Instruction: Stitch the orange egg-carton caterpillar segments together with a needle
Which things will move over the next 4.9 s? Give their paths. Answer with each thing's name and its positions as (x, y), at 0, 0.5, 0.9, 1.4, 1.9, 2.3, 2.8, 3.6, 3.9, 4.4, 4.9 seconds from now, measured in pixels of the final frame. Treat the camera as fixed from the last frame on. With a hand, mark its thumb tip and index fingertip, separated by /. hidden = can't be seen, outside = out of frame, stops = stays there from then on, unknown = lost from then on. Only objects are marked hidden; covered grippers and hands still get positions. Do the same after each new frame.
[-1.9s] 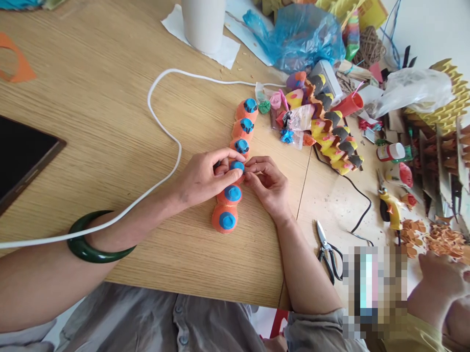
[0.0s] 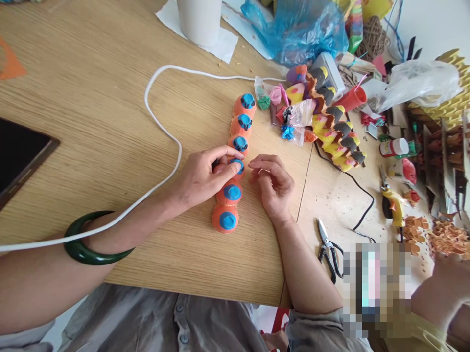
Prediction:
tiny black clay strip: hidden hidden hidden hidden hidden (255, 179) (250, 179) (249, 178) (253, 179) (240, 149) (237, 148)
left hand: (240, 166)/(242, 162) (240, 175)/(245, 161) (240, 174)/(248, 162) (224, 120)/(247, 134) (221, 113)/(270, 147) (259, 180)/(261, 168) (259, 178)/(241, 189) (257, 176)/(249, 180) (255, 180)/(249, 182) (244, 149)/(245, 148) (237, 147)/(238, 153)
right hand: (261, 170)/(247, 170) (260, 170)/(246, 170) (260, 167)/(249, 170) (274, 164)/(265, 161) (234, 185)/(239, 179) (254, 182)/(251, 183) (249, 183)/(249, 181) (248, 183)/(248, 179) (251, 182)/(249, 185) (259, 179)/(257, 175) (267, 176)/(259, 189)

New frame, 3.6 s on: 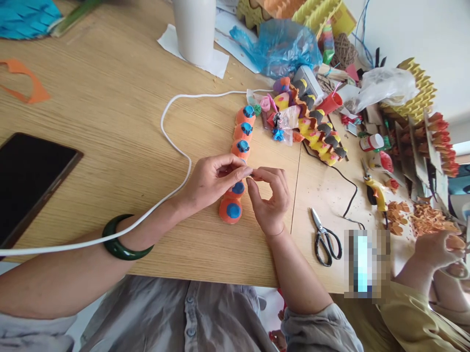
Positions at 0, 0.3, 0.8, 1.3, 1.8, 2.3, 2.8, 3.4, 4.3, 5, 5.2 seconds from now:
tiny black clay strip: (250, 173) (253, 174) (241, 150) (238, 150) hidden hidden hidden hidden hidden hidden hidden
left hand: (257, 170)/(250, 175) (256, 173)/(250, 177) (245, 149)/(244, 149) (238, 149)/(239, 154) (229, 154)/(237, 156) (225, 148)/(233, 150) (227, 150)/(235, 150) (231, 152)/(235, 152) (234, 156)/(237, 156) (231, 157)/(238, 161) (230, 157)/(236, 161)
right hand: (249, 178)/(250, 174) (252, 177)/(251, 179) (258, 174)/(256, 171) (264, 170)/(258, 183) (263, 168)/(258, 176) (268, 161)/(267, 159) (262, 162)/(261, 162) (261, 160)/(259, 164) (265, 159)/(260, 164) (272, 160)/(266, 167) (270, 161)/(265, 169)

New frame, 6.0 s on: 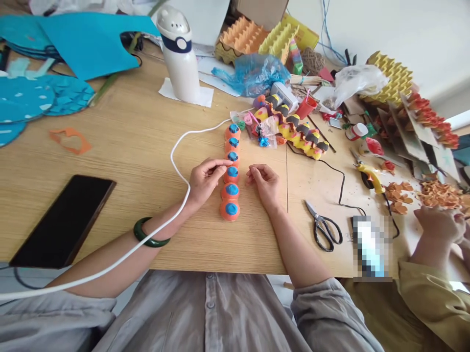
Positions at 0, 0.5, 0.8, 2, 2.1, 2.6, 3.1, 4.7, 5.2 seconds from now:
tiny black clay strip: hidden (241, 177) (242, 179) (240, 179) (240, 179) (225, 180) (212, 181) stops
left hand: (227, 168)/(232, 165) (238, 180)/(247, 173) (239, 182)/(246, 176) (238, 179)/(241, 180) (238, 179)/(238, 182) (214, 166)/(221, 166) (205, 161)/(220, 152) (375, 346)/(371, 326) outside
right hand: (251, 166)/(249, 170) (244, 171)/(239, 179) (241, 173)/(239, 191) (240, 174)/(237, 190) (240, 174)/(237, 191) (256, 163)/(249, 174) (253, 164)/(247, 176) (315, 251)/(290, 240) unknown

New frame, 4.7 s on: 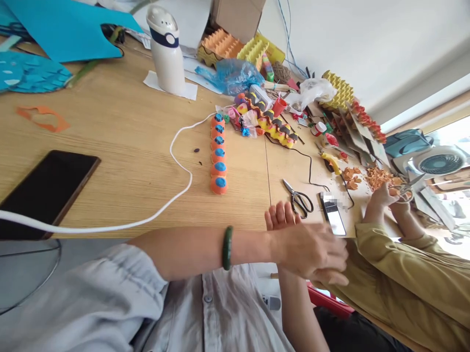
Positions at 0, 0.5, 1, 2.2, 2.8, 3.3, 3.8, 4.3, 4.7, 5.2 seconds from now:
white water bottle with navy band: (167, 52) (167, 52) (167, 52) (171, 54) (168, 51) (170, 54) (170, 57) (153, 31) (135, 3) (207, 36)
left hand: (337, 257)/(335, 251) (342, 284)/(347, 297) (346, 259)/(340, 257) (185, 54)/(147, 28) (183, 61)/(160, 36) (185, 70)/(153, 39) (184, 71)/(158, 50) unknown

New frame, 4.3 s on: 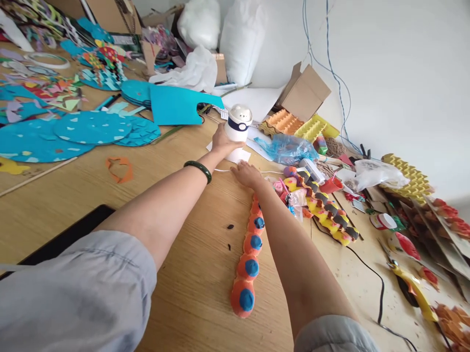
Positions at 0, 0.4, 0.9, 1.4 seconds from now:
white water bottle with navy band: (229, 117) (224, 101) (278, 134) (328, 282)
right hand: (230, 167)/(234, 165) (238, 164)/(234, 167) (295, 167)/(272, 161) (327, 267)/(295, 224)

